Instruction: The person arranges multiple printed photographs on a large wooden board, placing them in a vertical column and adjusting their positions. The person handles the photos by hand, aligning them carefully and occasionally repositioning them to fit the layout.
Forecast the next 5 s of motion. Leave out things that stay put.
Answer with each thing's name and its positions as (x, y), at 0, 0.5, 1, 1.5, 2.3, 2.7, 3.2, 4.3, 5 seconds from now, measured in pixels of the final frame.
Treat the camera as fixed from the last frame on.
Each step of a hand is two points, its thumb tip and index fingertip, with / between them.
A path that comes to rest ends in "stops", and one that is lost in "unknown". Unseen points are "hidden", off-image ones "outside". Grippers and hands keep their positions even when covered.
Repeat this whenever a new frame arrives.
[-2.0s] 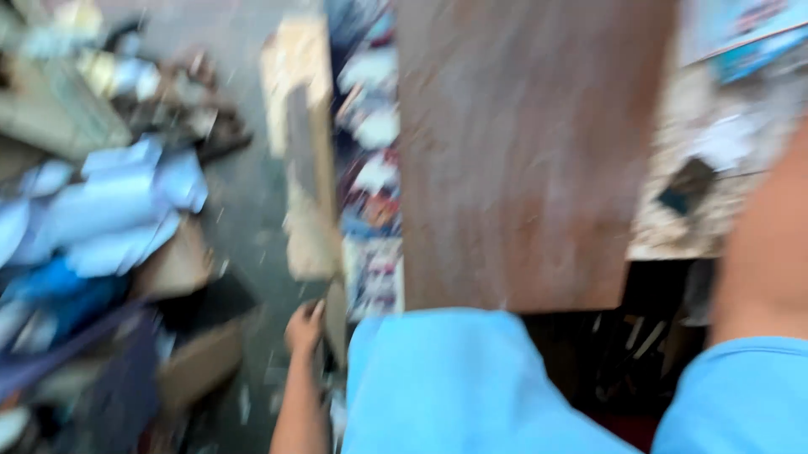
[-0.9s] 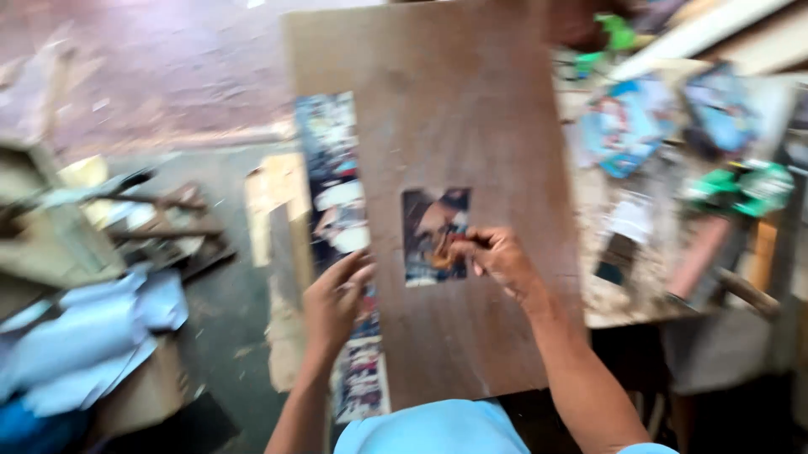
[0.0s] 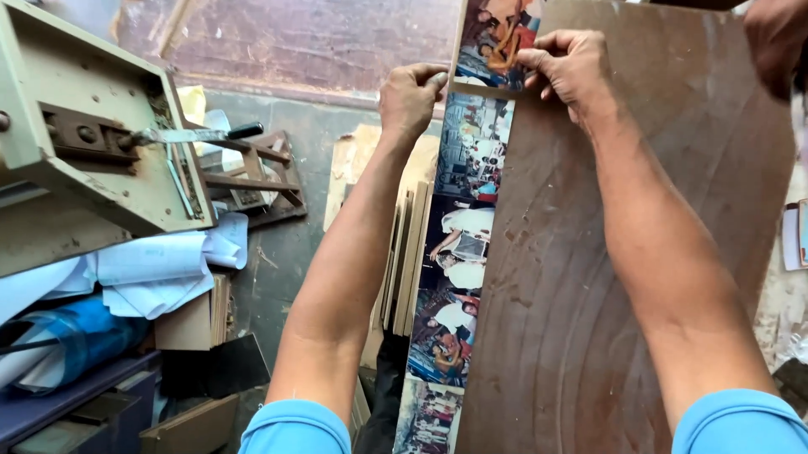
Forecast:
photo of people in orange on blue bedding: (497, 38) (484, 51) (484, 54) (479, 57) (474, 61) (469, 65) (468, 67) (466, 68) (462, 56)
left hand: (442, 76)/(444, 67) (443, 82)/(444, 74) (447, 93)/(443, 78) (442, 91)/(441, 76) (440, 100)/(432, 62) (438, 74)/(428, 56) (445, 74)/(434, 51) (437, 86)/(433, 52) (437, 48)/(424, 6)
right hand: (523, 53)/(525, 49) (509, 67)/(512, 63) (511, 65)/(513, 61) (506, 67)/(508, 64) (496, 74)/(514, 67) (485, 83)/(506, 36) (476, 90)/(503, 32) (469, 100)/(496, 34) (465, 101)/(498, 32)

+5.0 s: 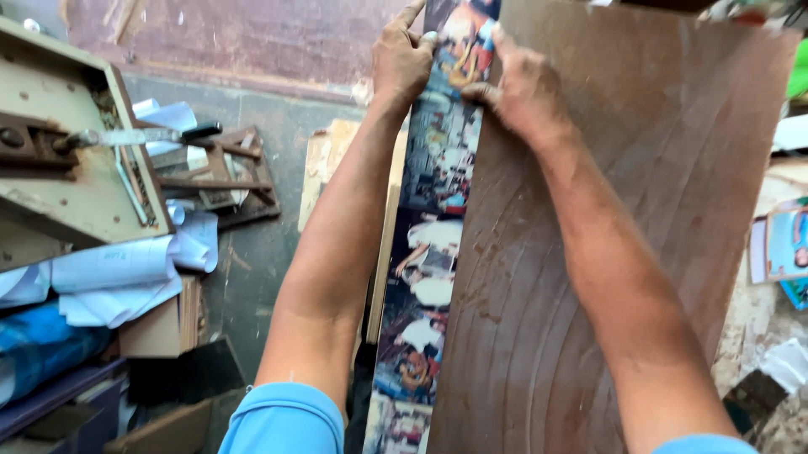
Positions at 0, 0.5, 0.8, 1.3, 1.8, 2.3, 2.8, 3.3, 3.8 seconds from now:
photo of people in orange on blue bedding: (460, 48) (474, 34) (457, 45) (457, 45) hidden hidden hidden hidden hidden
bluish group photo of a crowd: hidden hidden hidden (580, 184) (615, 276) outside outside outside outside
left hand: (433, 38)/outside outside (487, 60)/outside (396, 320)/(317, 282) (390, 450)/(329, 410) outside outside outside/(419, 450) outside/(425, 453)
right hand: (461, 95)/(497, 24) (479, 82)/outside (525, 74)/(566, 7) (674, 340)/(643, 292) (627, 353)/(625, 352) outside outside outside outside

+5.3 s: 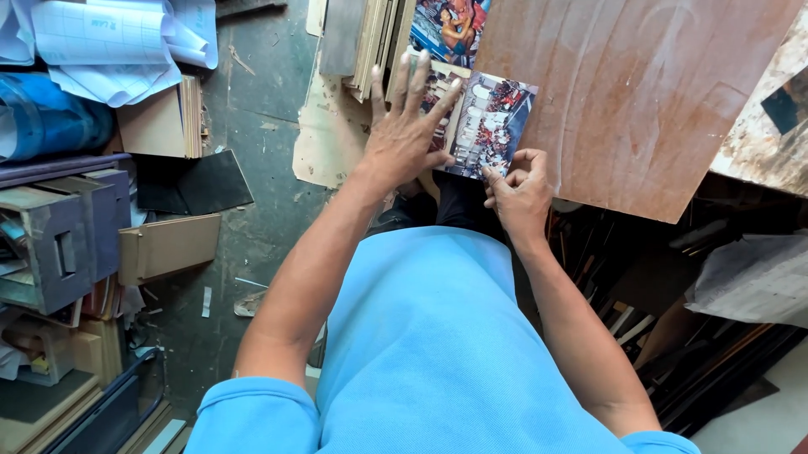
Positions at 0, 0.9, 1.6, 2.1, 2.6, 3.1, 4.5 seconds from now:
left hand: (451, 168)/(462, 84) (449, 174)/(444, 87) (453, 160)/(393, 72) (453, 160)/(392, 69) (455, 159)/(396, 69) (449, 158)/(391, 69) (477, 171)/(429, 85)
right hand: (487, 167)/(512, 157) (485, 173)/(513, 162) (489, 173)/(479, 185) (489, 167)/(478, 176) (495, 165)/(478, 178) (484, 166)/(476, 176) (489, 184)/(474, 201)

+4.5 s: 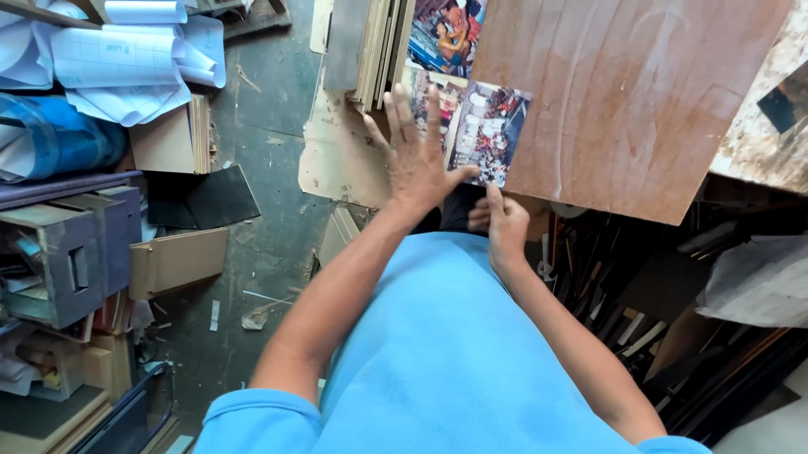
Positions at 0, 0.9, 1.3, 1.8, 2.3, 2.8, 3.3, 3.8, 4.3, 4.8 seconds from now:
bluish group photo of a crowd: (489, 134) (482, 130) (481, 155) stops
dark photo of people with a blue stripe: hidden hidden hidden outside outside (509, 34) (504, 36) (502, 34) (502, 36) (498, 46)
left hand: (479, 174)/(427, 91) (474, 83)/(388, 19) (475, 91)/(390, 31) (459, 103)/(380, 44) (450, 107)/(379, 47) (439, 74)/(388, 23) (457, 89)/(382, 11) (459, 88)/(381, 9) (461, 86)/(384, 3) (477, 20)/outside
right hand: (493, 187)/(479, 204) (509, 97)/(537, 116) (504, 185)/(536, 198) outside outside (527, 80)/(529, 80) (518, 80)/(522, 81) (517, 79)/(523, 80) (513, 76)/(523, 85) (512, 80)/(526, 96)

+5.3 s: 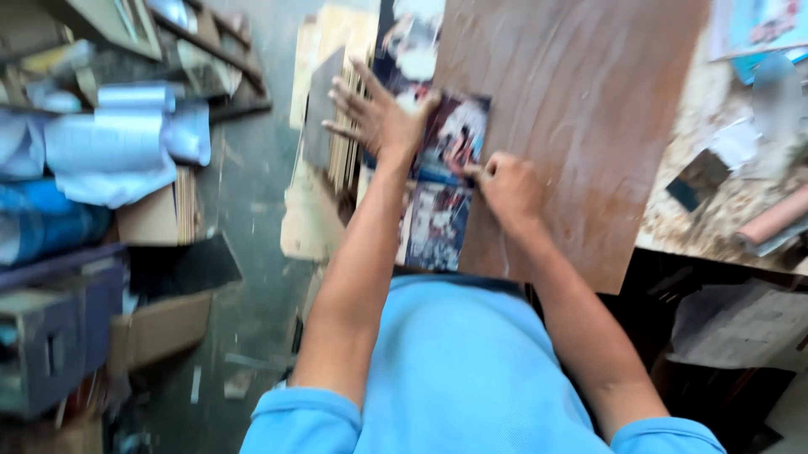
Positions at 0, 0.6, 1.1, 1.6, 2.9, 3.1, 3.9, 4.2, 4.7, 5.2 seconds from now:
pale photo with maroon patch and cream edge: hidden hidden outside outside (480, 42) stops
left hand: (441, 93)/(350, 59) (476, 130)/(413, 57) (483, 124)/(415, 54) (479, 117)/(405, 58) (442, 86)/(410, 20) (446, 87)/(403, 16) (453, 79)/(453, 13) (452, 80)/(454, 14) (448, 80)/(456, 15) (450, 97)/(454, 19)
right hand: (471, 163)/(490, 172) (483, 192)/(515, 199) (520, 150)/(532, 162) outside (493, 78)/(497, 82) (493, 79)/(497, 81) (491, 79)/(502, 88) (489, 82)/(500, 91) (488, 81)/(502, 89) (486, 89)/(504, 93)

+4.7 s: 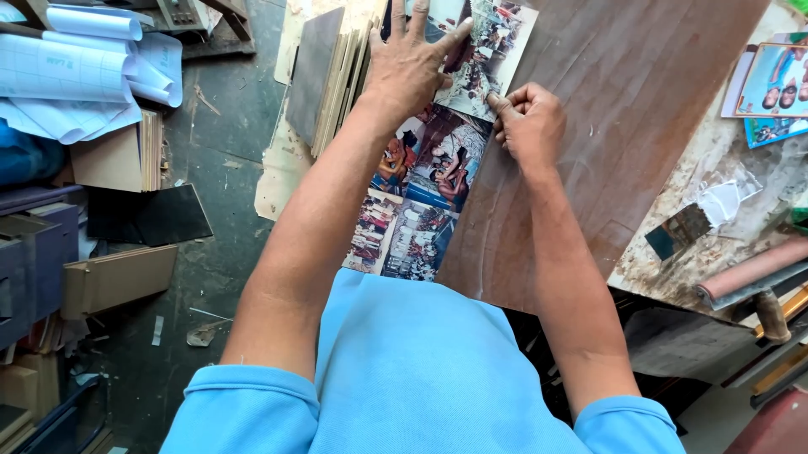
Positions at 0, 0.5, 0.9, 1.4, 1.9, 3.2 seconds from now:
pale photo with maroon patch and cream edge: (489, 58) (488, 57) (487, 59) (489, 55) (486, 74) (486, 74)
left hand: (449, 84)/(470, 16) (449, 103)/(467, 21) (448, 105)/(469, 22) (451, 105)/(470, 21) (471, 49)/(477, 9) outside
right hand: (491, 96)/(503, 108) (487, 105)/(505, 114) (484, 107)/(505, 116) (502, 99)/(514, 110) outside outside

